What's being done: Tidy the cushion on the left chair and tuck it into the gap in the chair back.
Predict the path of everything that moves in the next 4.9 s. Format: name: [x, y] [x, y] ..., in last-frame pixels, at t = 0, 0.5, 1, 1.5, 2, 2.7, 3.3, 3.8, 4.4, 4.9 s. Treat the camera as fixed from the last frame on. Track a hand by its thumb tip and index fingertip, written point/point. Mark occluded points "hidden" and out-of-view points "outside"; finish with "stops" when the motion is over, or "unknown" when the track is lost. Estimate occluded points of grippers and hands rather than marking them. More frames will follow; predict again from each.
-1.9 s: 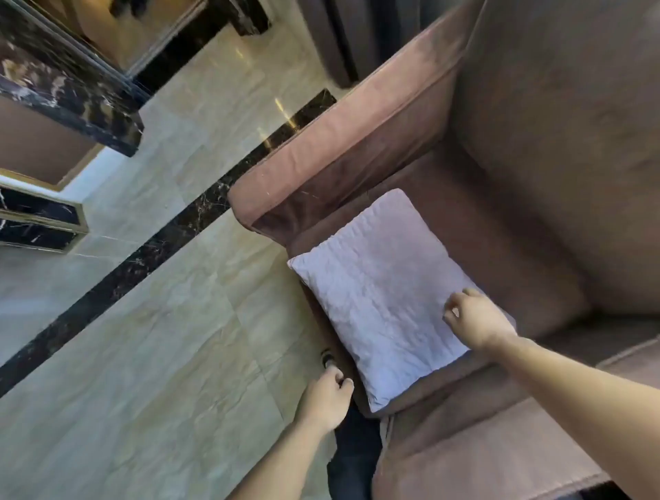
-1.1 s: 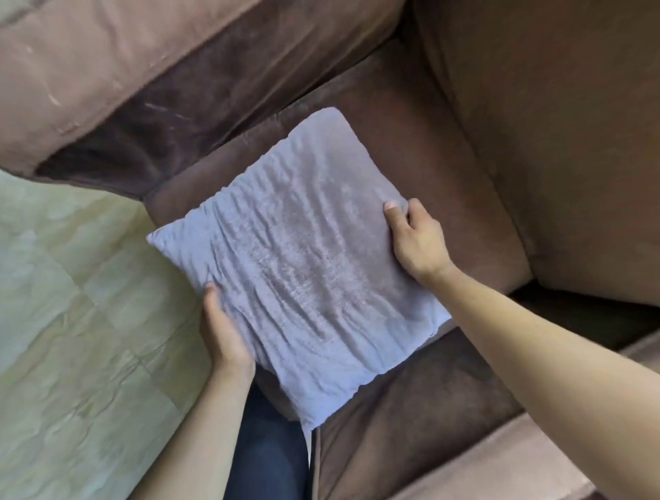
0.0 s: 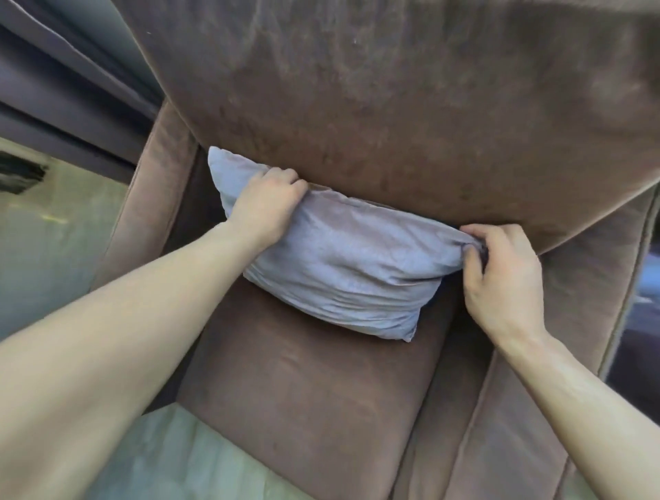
wrinkled lavender-grey cushion: [342, 258] [349, 251] [337, 243] [342, 236] [328, 253] [294, 261] [284, 255] [286, 250] [277, 258] [319, 256]
left hand: [282, 197]/[292, 193] [368, 206]/[374, 189] [435, 205]/[421, 210] [446, 198]/[435, 205] [293, 251]/[282, 239] [251, 281]/[260, 281] [246, 299]/[257, 298] [309, 314]/[315, 306] [234, 256]/[232, 250] [202, 152]/[207, 160]
right hand: [478, 247]/[469, 228] [475, 277]/[474, 251] [405, 342]/[402, 338] [402, 345]/[401, 346] [323, 348]/[322, 341] [229, 167]/[233, 148] [220, 156]/[233, 148] [297, 185]/[313, 187] [337, 201]/[343, 180] [276, 198]/[292, 184]

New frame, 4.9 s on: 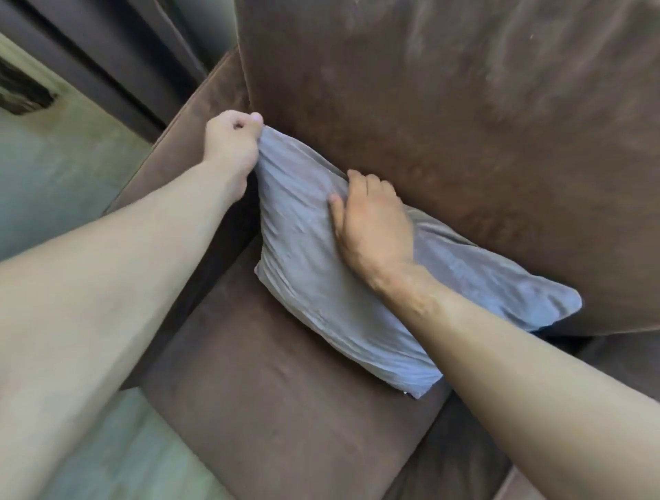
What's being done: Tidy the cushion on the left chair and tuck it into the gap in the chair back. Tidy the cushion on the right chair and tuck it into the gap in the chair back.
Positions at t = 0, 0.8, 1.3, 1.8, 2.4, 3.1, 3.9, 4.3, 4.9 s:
wrinkled lavender-grey cushion: [366, 273] [364, 274] [362, 272] [337, 255] [334, 250] [326, 243] [341, 212] stops
left hand: [259, 122]/[263, 132] [251, 118]/[256, 128] [259, 113]/[257, 128] [530, 273]/[511, 256] [556, 260]/[528, 255] [574, 326]/[574, 296] outside outside unknown
right hand: [337, 196]/[355, 184] [534, 301]/[544, 302] [583, 298]/[589, 290] [441, 379]/[444, 366] [413, 406]/[412, 406] [460, 364]/[487, 345] outside outside unknown

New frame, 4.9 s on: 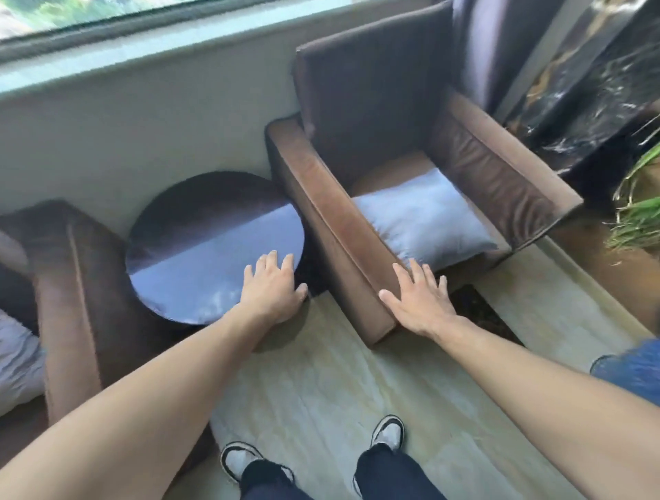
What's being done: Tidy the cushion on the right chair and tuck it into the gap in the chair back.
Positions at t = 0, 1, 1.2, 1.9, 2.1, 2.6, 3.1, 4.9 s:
plump shiny blue-grey cushion: [425, 220] [425, 220] [425, 220] [417, 214] [414, 179] [407, 116] [404, 119] [410, 158]
left hand: [308, 281]/[292, 259] [389, 212]/[379, 214] [394, 201]/[385, 212] [373, 189]/[373, 208] [373, 161]/[372, 176] [364, 118]/[355, 121] [351, 120]/[353, 135] [368, 212]/[371, 216]
right hand: [389, 289]/[405, 262] [450, 216]/[462, 218] [457, 203]/[468, 207] [458, 187]/[454, 200] [458, 157]/[452, 167] [425, 103]/[428, 95] [388, 107]/[387, 112] unknown

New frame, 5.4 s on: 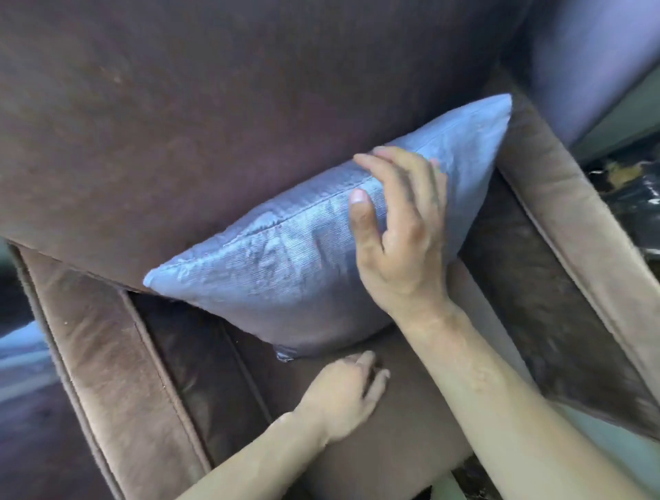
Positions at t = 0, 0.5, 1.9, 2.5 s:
plump shiny blue-grey cushion: [340, 242] [365, 253] [368, 243] [344, 260]
left hand: [390, 365]/[374, 371] [499, 137]/[464, 104] [381, 229]/[352, 175] [277, 300]/[199, 240]
right hand: [373, 191]/[382, 161] [437, 269]/[431, 267] [422, 301]/[417, 302] [413, 148]/[422, 110]

